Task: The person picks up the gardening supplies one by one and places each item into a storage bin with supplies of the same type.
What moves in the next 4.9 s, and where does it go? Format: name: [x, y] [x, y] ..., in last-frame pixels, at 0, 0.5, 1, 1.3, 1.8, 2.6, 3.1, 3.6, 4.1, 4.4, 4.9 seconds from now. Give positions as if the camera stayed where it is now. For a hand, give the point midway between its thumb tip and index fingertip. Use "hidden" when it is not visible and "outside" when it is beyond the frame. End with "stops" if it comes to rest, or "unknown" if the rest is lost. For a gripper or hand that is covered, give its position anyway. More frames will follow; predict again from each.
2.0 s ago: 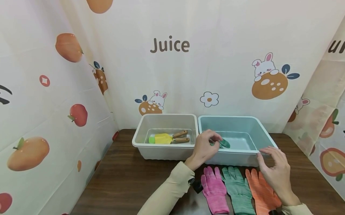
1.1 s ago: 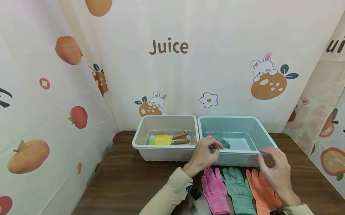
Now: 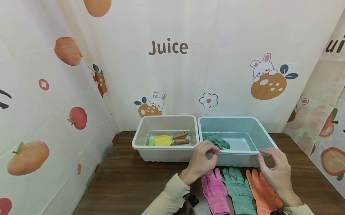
left hand: [219, 154] [221, 163] [222, 168] [223, 172] [221, 173] [221, 181] [220, 186] [220, 189] [219, 188] [218, 186] [218, 181]

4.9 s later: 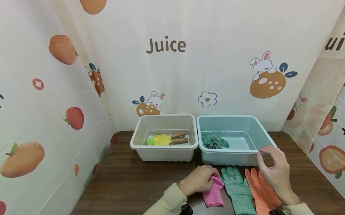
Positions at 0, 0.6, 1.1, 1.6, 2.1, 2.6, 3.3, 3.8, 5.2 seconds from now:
pink glove: [213, 188] [214, 187] [215, 187] [217, 187] [221, 185] [224, 181] [224, 175] [223, 171] [225, 157]
left hand: [217, 181] [217, 179] [220, 179] [223, 178] [227, 176] [228, 170] [227, 165] [226, 161] [224, 147]

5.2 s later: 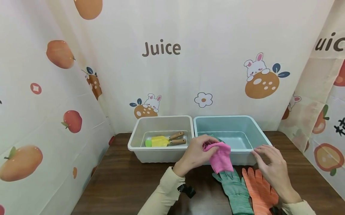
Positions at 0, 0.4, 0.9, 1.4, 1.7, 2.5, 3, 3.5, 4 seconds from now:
pink glove: [220, 156] [216, 150] [213, 142] [211, 132] [211, 132] [214, 137] [216, 139] stops
left hand: [220, 147] [216, 140] [212, 132] [209, 124] [211, 124] [216, 130] [218, 134] [219, 135] [220, 137]

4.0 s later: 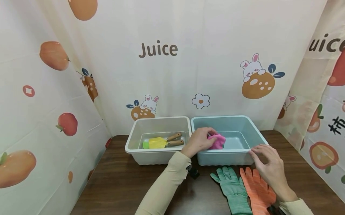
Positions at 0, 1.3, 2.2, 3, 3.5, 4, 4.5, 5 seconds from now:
pink glove: [218, 142] [208, 145] stops
left hand: [218, 138] [219, 140] [219, 143] [222, 147] [229, 155] [231, 165] [231, 171] [232, 174]

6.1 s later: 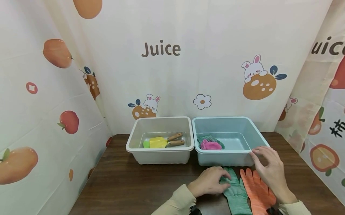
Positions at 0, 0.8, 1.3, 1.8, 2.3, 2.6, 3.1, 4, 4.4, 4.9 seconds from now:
green glove: [234, 191] [234, 191] [235, 191] [235, 193] [233, 192] [232, 191] [232, 189] [232, 187] [232, 185] [232, 183]
left hand: [232, 184] [231, 189] [231, 189] [230, 190] [229, 187] [229, 182] [229, 181] [230, 179] [231, 177] [231, 175]

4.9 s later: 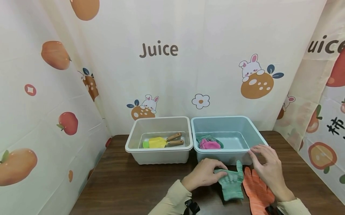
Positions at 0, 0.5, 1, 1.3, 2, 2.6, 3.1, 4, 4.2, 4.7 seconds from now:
green glove: [231, 182] [230, 179] [228, 175] [229, 174] [230, 173] [230, 171] [230, 168] [232, 161] [233, 158] [230, 154]
left hand: [230, 174] [228, 171] [225, 167] [225, 166] [226, 166] [227, 163] [226, 161] [227, 153] [227, 151] [223, 145]

